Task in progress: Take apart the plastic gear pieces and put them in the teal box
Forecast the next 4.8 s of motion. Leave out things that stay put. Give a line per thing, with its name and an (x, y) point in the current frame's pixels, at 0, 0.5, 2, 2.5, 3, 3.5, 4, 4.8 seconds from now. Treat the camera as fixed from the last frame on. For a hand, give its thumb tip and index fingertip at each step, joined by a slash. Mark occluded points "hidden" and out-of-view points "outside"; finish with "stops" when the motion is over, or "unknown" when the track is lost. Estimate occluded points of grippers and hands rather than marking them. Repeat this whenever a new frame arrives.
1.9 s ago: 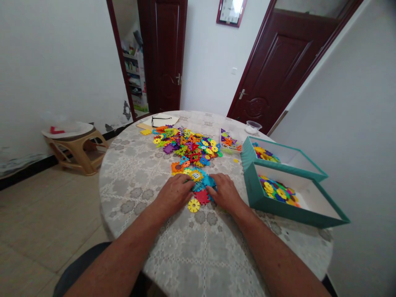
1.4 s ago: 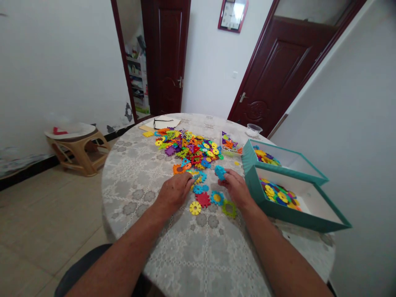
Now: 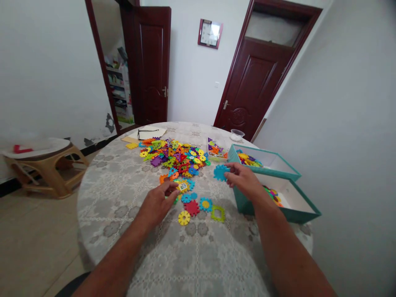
blue solid gear piece: (221, 172) (247, 155) hidden hidden hidden hidden hidden hidden
lime green square frame: (218, 214) (218, 214) (208, 205) (205, 210) (205, 198) (194, 203) (189, 204) (164, 187)
blue square frame: (206, 205) (206, 205) (203, 188) (194, 200) (186, 188) (187, 206) (183, 201) hidden
left hand: (180, 191)/(179, 188) (166, 195)/(168, 188) (196, 208)/(196, 195) (190, 199)/(191, 199) (186, 190)/(185, 191) (192, 200)/(194, 194) (192, 206)/(194, 198) (171, 191)/(172, 184)
right hand: (225, 175)/(223, 168) (246, 159)/(245, 153) (209, 191)/(207, 184) (202, 198)/(193, 193) (208, 185)/(203, 187) (197, 198)/(193, 194) (191, 200)/(187, 194) (199, 205)/(192, 200)

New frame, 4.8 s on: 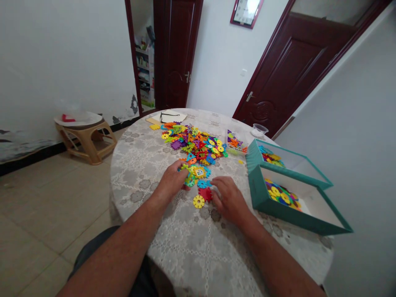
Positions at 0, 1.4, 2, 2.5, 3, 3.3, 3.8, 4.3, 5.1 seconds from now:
red solid gear piece: (205, 194) (202, 193) (252, 159) hidden hidden hidden hidden hidden hidden
yellow square with white window: (199, 172) (199, 172) (199, 172) (199, 172) (198, 172) (206, 187) (209, 181) (208, 185) (206, 192)
blue open gear ring: hidden hidden hidden hidden hidden (214, 191) (215, 188) (207, 187) (207, 182)
left hand: (189, 174)/(191, 167) (202, 189)/(206, 172) (204, 178)/(199, 171) (185, 171)/(188, 167) (183, 180)/(189, 177) (186, 188)/(189, 187) (198, 188)/(204, 181) (200, 188)/(202, 186) (201, 184)/(202, 185)
right hand: (215, 192)/(209, 185) (201, 203)/(199, 187) (250, 166)/(250, 157) (254, 160)/(253, 152) (204, 179)/(199, 169) (213, 194)/(206, 184) (222, 185)/(216, 181) (214, 185)/(209, 184) (219, 182)/(214, 173)

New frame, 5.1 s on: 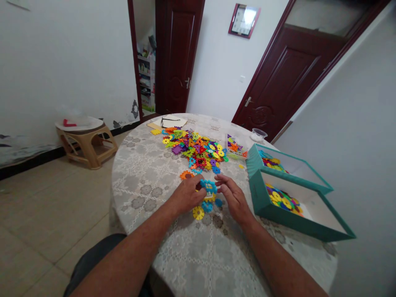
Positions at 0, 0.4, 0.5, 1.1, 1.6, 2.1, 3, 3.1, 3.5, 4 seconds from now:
yellow square with white window: (210, 198) (210, 198) (207, 195) (214, 190) (214, 195) (223, 189) (221, 193) (220, 193) (221, 194) (265, 167)
blue open gear ring: (209, 187) (199, 172) (195, 167) hidden hidden hidden hidden hidden hidden hidden
yellow solid square piece: hidden hidden hidden hidden hidden (192, 186) (195, 183) (198, 186) (206, 186) hidden
orange open gear piece: (186, 176) (186, 176) (186, 176) (186, 176) (186, 176) (190, 177) (189, 183) (194, 188) (217, 189) (263, 164)
left hand: (203, 189)/(203, 190) (197, 179)/(195, 182) (193, 174)/(191, 178) (201, 189)/(196, 193) (206, 190)/(201, 196) (188, 192)/(191, 179) (190, 183)/(191, 182) (195, 185)/(195, 185) (213, 187)/(209, 188) (206, 180)/(201, 185)
right hand: (221, 187)/(216, 178) (212, 198)/(209, 187) (210, 201)/(208, 191) (216, 191)/(216, 190) (215, 193)/(215, 189) (222, 188)/(222, 183) (220, 190)/(219, 186) (219, 191)/(218, 187) (215, 193)/(213, 183) (260, 170)/(258, 161)

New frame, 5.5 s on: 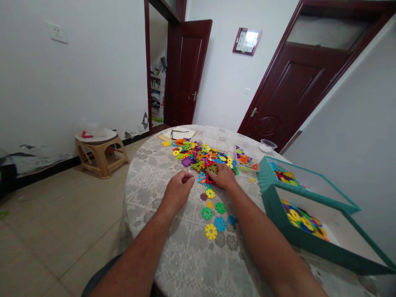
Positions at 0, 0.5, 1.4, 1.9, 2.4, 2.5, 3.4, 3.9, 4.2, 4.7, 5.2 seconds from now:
lime green toothed piece: hidden (208, 193) (213, 202) (214, 196) hidden hidden hidden hidden hidden hidden hidden
grey toothed piece: hidden hidden hidden (240, 205) (224, 208) (224, 209) (242, 202) (236, 205) (225, 211) (226, 210) (284, 176)
dark purple square frame: hidden hidden hidden hidden hidden hidden hidden (221, 203) (221, 211) (222, 209) (288, 180)
red square frame: hidden (214, 212) (212, 226) stops
left hand: (193, 179)/(194, 179) (201, 201)/(204, 191) (206, 199)/(211, 193) (210, 195)/(211, 194) (225, 204)/(222, 205) (225, 205)/(222, 205) (213, 212)/(214, 213) (221, 195)/(217, 206) (227, 200)/(225, 209) (226, 200)/(222, 209) (208, 227)/(211, 220)
right hand: (209, 172)/(215, 166) (215, 197)/(216, 190) (244, 210)/(239, 201) (238, 208)/(235, 197) (227, 223)/(224, 214) (225, 225)/(223, 215) (242, 212)/(242, 190) (238, 217)/(239, 193) (228, 225)/(227, 200) (228, 224)/(227, 198) (283, 186)/(288, 168)

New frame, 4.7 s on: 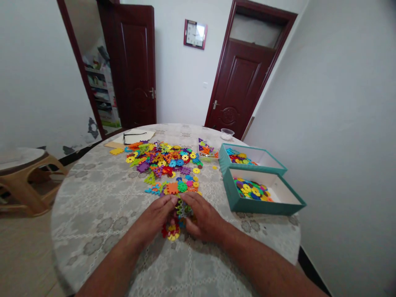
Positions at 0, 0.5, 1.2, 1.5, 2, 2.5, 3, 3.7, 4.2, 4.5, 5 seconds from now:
grey toothed piece: (182, 208) (231, 160) hidden hidden hidden hidden hidden hidden hidden hidden hidden
dark purple square frame: (178, 208) (234, 163) hidden hidden hidden hidden hidden hidden hidden hidden hidden
red square frame: (171, 228) (169, 226) (170, 223) (169, 212) (168, 199) (160, 193) (171, 197) (186, 214) hidden hidden hidden
yellow lattice square piece: (189, 221) (189, 221) (189, 221) (189, 221) (189, 225) (187, 213) (201, 195) (187, 208) hidden hidden hidden
left hand: (180, 198)/(180, 208) (166, 232)/(171, 222) (171, 228)/(172, 221) (171, 219)/(171, 210) (170, 207)/(171, 201) (161, 192)/(164, 193) (171, 193)/(174, 198) (186, 209)/(187, 219) (161, 195)/(160, 196) (156, 192)/(160, 184) (169, 204)/(171, 193)
right hand: (188, 220)/(181, 196) (232, 169)/(234, 152) (213, 183)/(208, 173) (196, 209)/(191, 196) (195, 222)/(184, 210) (188, 221)/(180, 206) (204, 188)/(200, 186) (190, 220)/(179, 202) unknown

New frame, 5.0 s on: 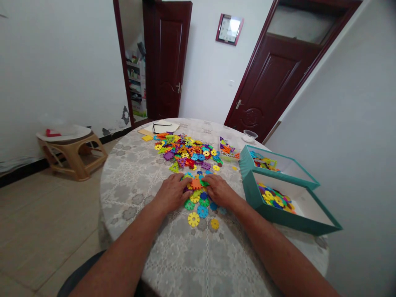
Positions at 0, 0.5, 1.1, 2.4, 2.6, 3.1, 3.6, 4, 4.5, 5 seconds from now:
orange solid square piece: (196, 184) (196, 191) (199, 193) (203, 202) (211, 198) (212, 201) (212, 197) (210, 196) (209, 192) (207, 191)
pink round gear: (214, 185) (214, 185) (218, 191) (206, 202) (212, 198) (213, 200) (213, 194) (213, 195) hidden hidden
purple gear piece: hidden hidden hidden (186, 179) (187, 180) (202, 197) (203, 196) (201, 196) (202, 190) (200, 194)
left hand: (191, 192)/(192, 183) (190, 196)/(191, 191) (192, 198)/(195, 186) (188, 180)/(190, 173) (190, 180)/(192, 176) (202, 191)/(205, 193) (209, 208)/(208, 187) (212, 205)/(210, 195) (201, 199)/(205, 196) (204, 198)/(203, 197)
right hand: (209, 189)/(202, 181) (223, 196)/(219, 194) (223, 193)/(217, 186) (206, 203)/(208, 200) (213, 192)/(214, 187) (211, 193)/(210, 188) (213, 188)/(211, 187) (214, 189)/(211, 186) (218, 184)/(212, 184) (214, 189)/(211, 184)

